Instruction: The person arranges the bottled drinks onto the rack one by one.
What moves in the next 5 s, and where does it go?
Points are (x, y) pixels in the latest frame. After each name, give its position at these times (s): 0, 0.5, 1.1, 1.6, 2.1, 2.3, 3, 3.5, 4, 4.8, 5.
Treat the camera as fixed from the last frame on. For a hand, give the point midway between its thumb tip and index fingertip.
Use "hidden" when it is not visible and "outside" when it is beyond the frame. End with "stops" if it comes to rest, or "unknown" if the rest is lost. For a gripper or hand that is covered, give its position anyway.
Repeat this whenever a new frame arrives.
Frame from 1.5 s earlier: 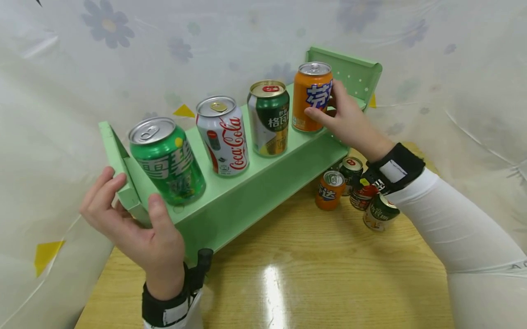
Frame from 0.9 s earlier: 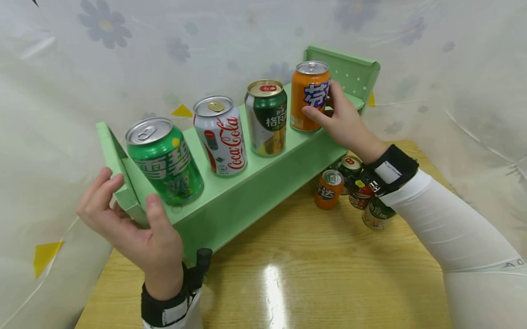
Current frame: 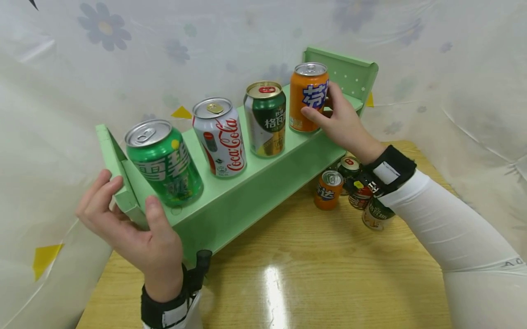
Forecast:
right hand: (312, 96) (304, 100) (305, 99) (351, 107) (387, 145) (386, 159) (385, 185) (383, 195) (385, 201) stops

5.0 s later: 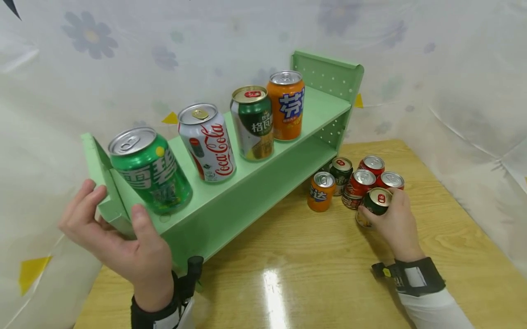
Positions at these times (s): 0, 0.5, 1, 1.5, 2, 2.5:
green and white kvass can: (373, 207) (375, 207) (383, 197) (387, 150) (365, 107) hidden
right hand: (379, 200) (381, 199) (388, 185) (391, 135) (369, 91) unknown

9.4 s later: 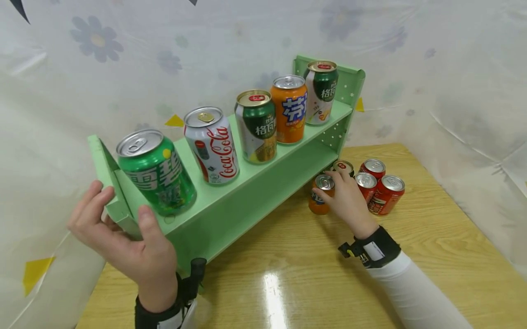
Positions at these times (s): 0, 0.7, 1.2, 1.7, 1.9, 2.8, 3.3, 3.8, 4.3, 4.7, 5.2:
orange Fanta can: (321, 195) (321, 195) (321, 195) (321, 195) (321, 194) (334, 178) (319, 168) (306, 168) (300, 168) (297, 165) (295, 164)
right hand: (324, 182) (323, 185) (323, 187) (325, 188) (326, 188) (336, 170) (319, 158) (306, 158) (301, 158) (297, 157) (295, 155)

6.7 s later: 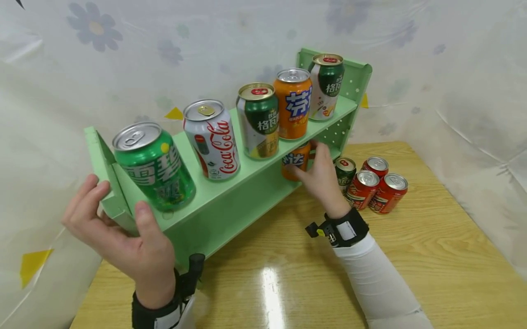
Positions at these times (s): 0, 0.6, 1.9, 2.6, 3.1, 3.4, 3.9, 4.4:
orange Fanta can: (295, 160) (293, 159) (293, 158) (291, 158) (291, 158) (290, 157) (284, 163) (269, 172)
right hand: (302, 154) (304, 151) (299, 155) (299, 153) (300, 153) (299, 155) (290, 161) (276, 170)

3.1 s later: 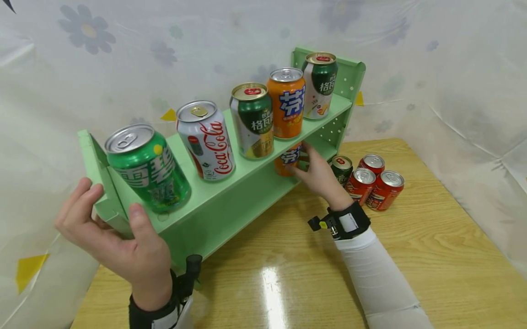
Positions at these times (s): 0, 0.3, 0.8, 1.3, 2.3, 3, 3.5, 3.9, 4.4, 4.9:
orange Fanta can: (287, 157) (287, 157) (280, 163) (266, 172) (242, 190) (220, 206) (206, 215) (200, 220) (195, 224) (194, 225)
right hand: (296, 153) (295, 154) (286, 160) (272, 170) (249, 188) (226, 205) (213, 214) (208, 218) (203, 222) (210, 220)

